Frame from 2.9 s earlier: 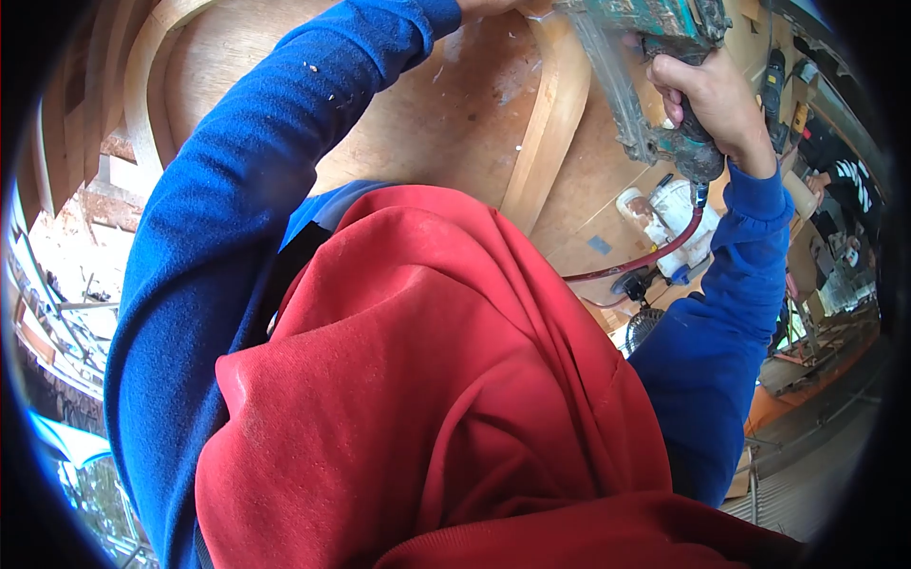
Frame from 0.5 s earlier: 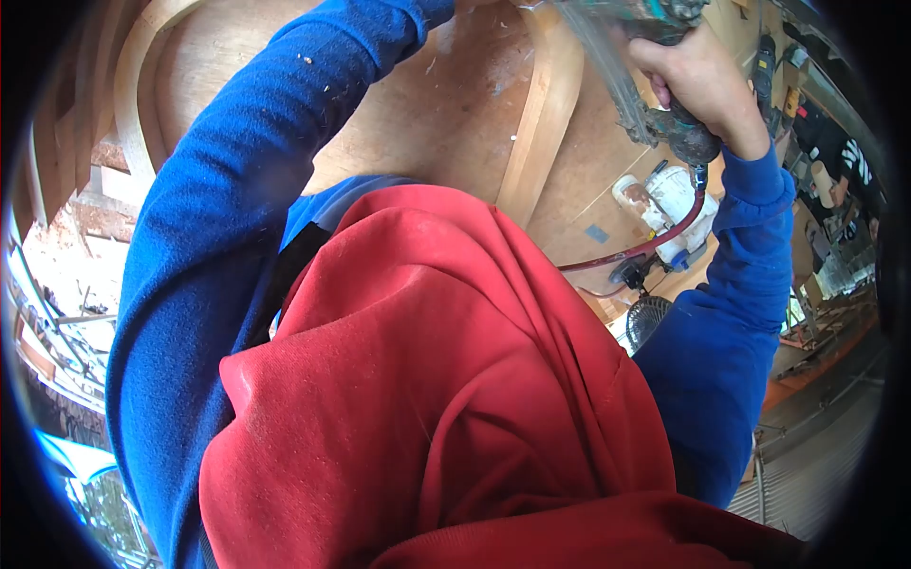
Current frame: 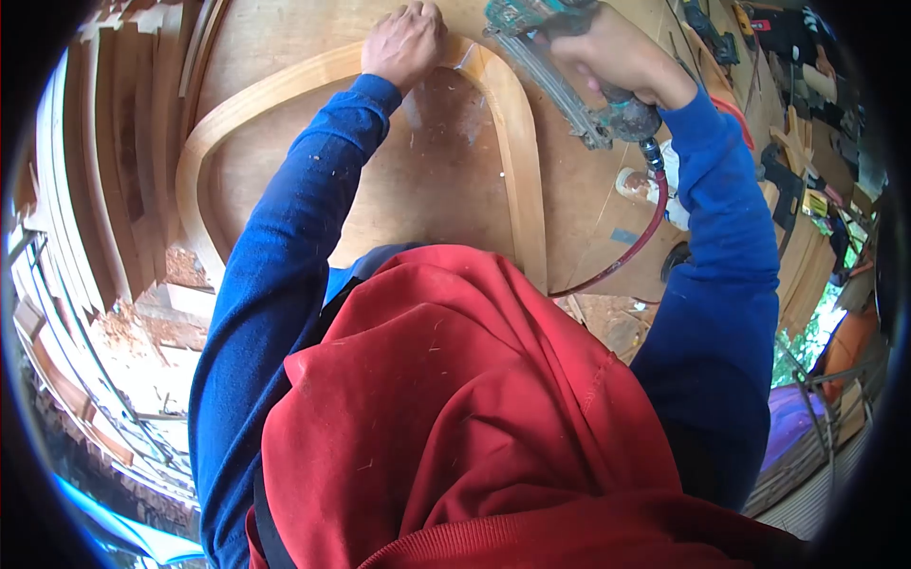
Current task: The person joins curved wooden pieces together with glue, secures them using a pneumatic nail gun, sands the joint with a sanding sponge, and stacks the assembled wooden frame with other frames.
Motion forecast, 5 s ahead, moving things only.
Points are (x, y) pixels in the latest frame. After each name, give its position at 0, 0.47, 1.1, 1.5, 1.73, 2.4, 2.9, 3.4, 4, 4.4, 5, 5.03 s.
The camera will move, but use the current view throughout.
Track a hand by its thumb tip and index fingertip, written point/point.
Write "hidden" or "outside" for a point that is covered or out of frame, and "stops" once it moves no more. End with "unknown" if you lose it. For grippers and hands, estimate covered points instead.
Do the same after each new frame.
teal pneumatic nail gun: (562, 64) (549, 64) (533, 61) (529, 60) (527, 57) (531, 57) (537, 67) (609, 117) (542, 71) (529, 70) (518, 70) (516, 72)
left hand: (439, 24)/(426, 23) (450, 16)/(442, 11) (447, 19)/(445, 11) (447, 17)/(451, 5) (443, 17)/(446, 0) (430, 12)/outside (433, 14)/(440, 4) (442, 23)/outside (520, 94)/(562, 90) (541, 87)/(556, 73) (538, 82)/(560, 70) (539, 80)/(562, 68)
right hand: (549, 51)/(541, 44) (523, 50)/(542, 61) (507, 38)/(519, 43) (505, 35)/(518, 44) (503, 33)/(515, 43) (494, 27)/(508, 33) (494, 33)/(508, 33) (605, 177)/(607, 131) (567, 86)/(546, 70) (553, 60)/(528, 44) (532, 48)/(536, 39) (531, 46)/(535, 37)

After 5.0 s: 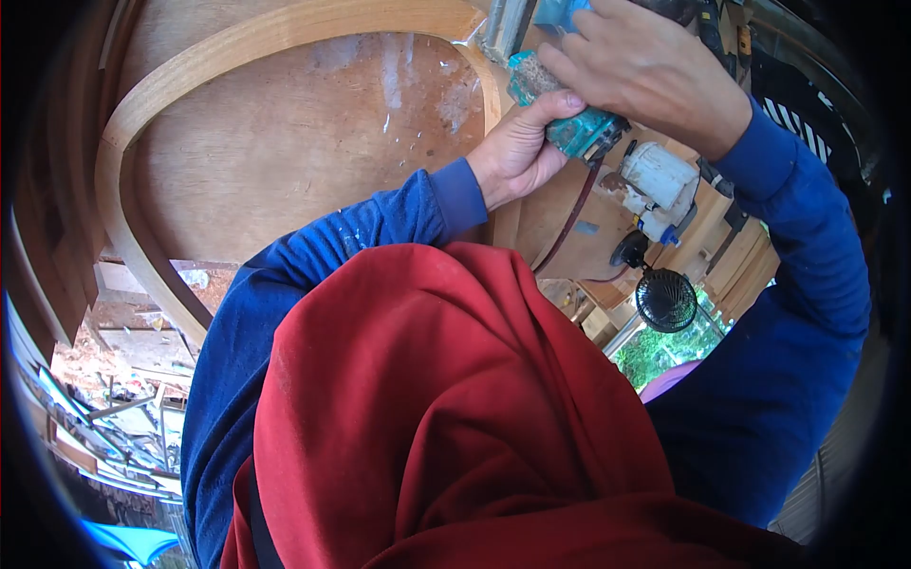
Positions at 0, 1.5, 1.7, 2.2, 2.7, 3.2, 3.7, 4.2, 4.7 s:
teal pneumatic nail gun: (552, 78) (552, 74) (552, 72) (549, 75) (554, 80) (606, 173) (643, 173) (650, 48) (641, 55)
left hand: (575, 94)/(591, 76) (575, 82)/(599, 64) (579, 81)/(598, 55) (581, 89)/(599, 58) (580, 84)/(599, 57) (557, 197)/(578, 191) (373, 106)/(371, 57) outside outside
right hand: (594, 64)/(604, 56) (582, 48)/(602, 42) (581, 42)/(600, 36) (581, 44)/(606, 42) (581, 44)/(599, 38) (620, 193)/(609, 154) (652, 197)/(675, 166) (666, 59)/(668, 45) (671, 69)/(680, 44)

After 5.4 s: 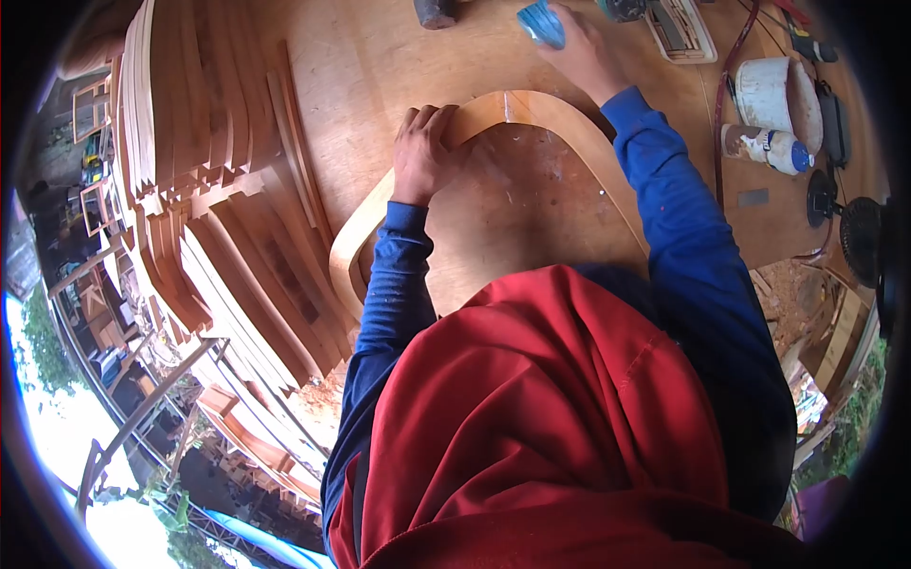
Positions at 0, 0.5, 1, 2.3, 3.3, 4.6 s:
U-shaped wooden frame: (390, 189) (394, 183) (392, 179) (384, 181) (442, 239) (454, 287)
blue sanding sponge: (541, 24) (501, 92) (509, 91) (511, 93) (497, 171) (490, 219)
left hand: (473, 139)/(454, 109) (474, 136)/(456, 109) (476, 136)/(459, 107) (473, 137)/(456, 109) (451, 268)/(438, 244) (469, 304)/(450, 292)
right hand: (552, 38)/(555, 8) (506, 118)/(511, 98) (515, 122)/(518, 89) (521, 125)/(529, 90) (548, 174)/(497, 170) (537, 207)/(480, 193)

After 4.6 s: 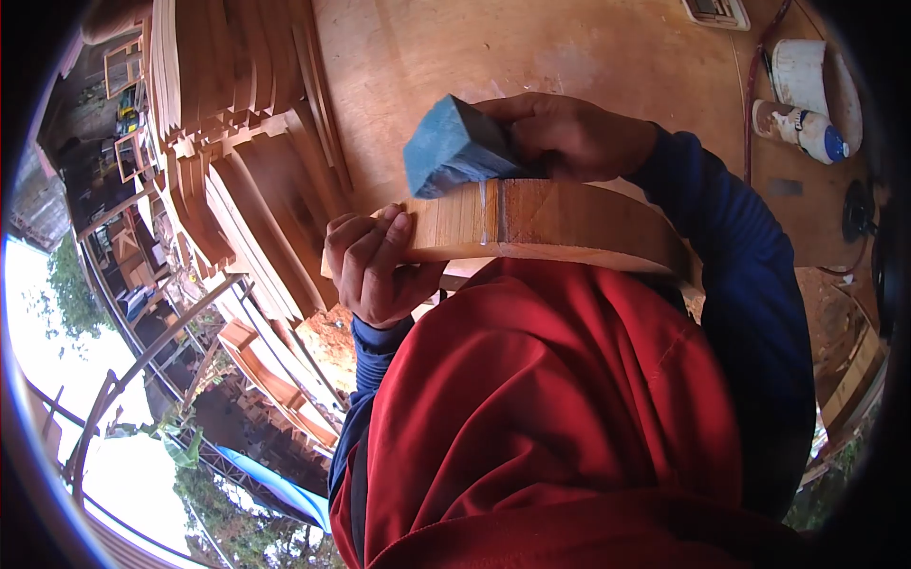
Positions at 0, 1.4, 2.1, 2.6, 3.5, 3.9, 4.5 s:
U-shaped wooden frame: (441, 225) (435, 160) (419, 317) (397, 482) (306, 524) (310, 512) (312, 502)
blue sanding sponge: (455, 148) (616, 119) hidden hidden hidden hidden hidden
left hand: (438, 236)/(405, 216) (438, 194)/(400, 163) (405, 347)/(374, 366) (381, 467)/(362, 485) (328, 543)/(323, 559) unknown
right hand: (505, 139)/(451, 125) (642, 124)/(602, 90) (633, 398)/(668, 286) (516, 494)/(484, 483) (383, 489)/(349, 492) unknown

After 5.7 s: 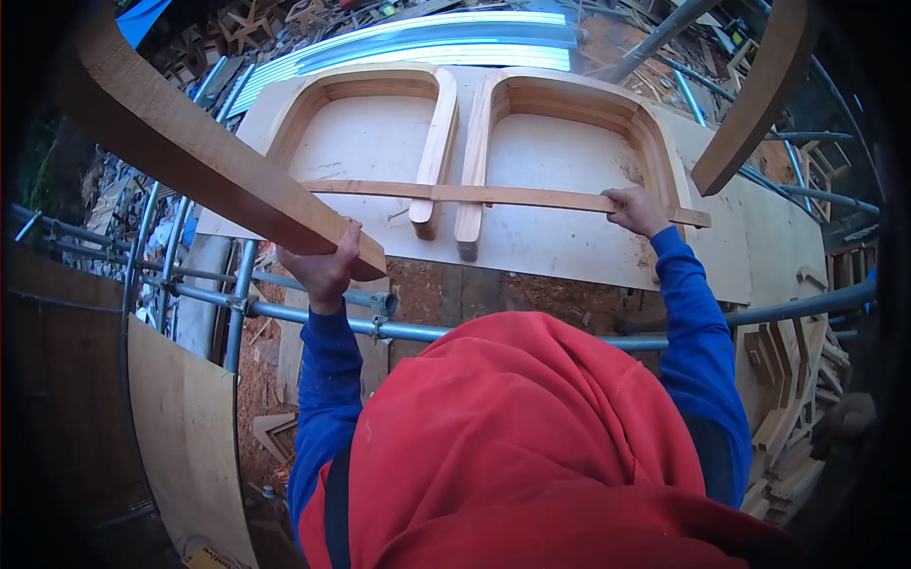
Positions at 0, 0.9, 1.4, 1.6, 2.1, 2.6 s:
U-shaped wooden frame: (185, 149) (296, 70) (600, 50) (595, 56) (592, 63) (574, 65)
thin wooden strip: (569, 199) (792, 303) (726, 192) (710, 172) (696, 165) (670, 196)
left hand: (352, 227)/(320, 211) (409, 253)/(376, 215) (459, 217)/(447, 193) (474, 197)/(460, 182) (489, 174)/(465, 164) (462, 187)/(421, 155)
right hand: (610, 215)/(605, 197) (790, 289)/(788, 261) (710, 232)/(708, 226) (700, 208)/(698, 202) (691, 185)/(688, 183) (656, 220)/(663, 210)

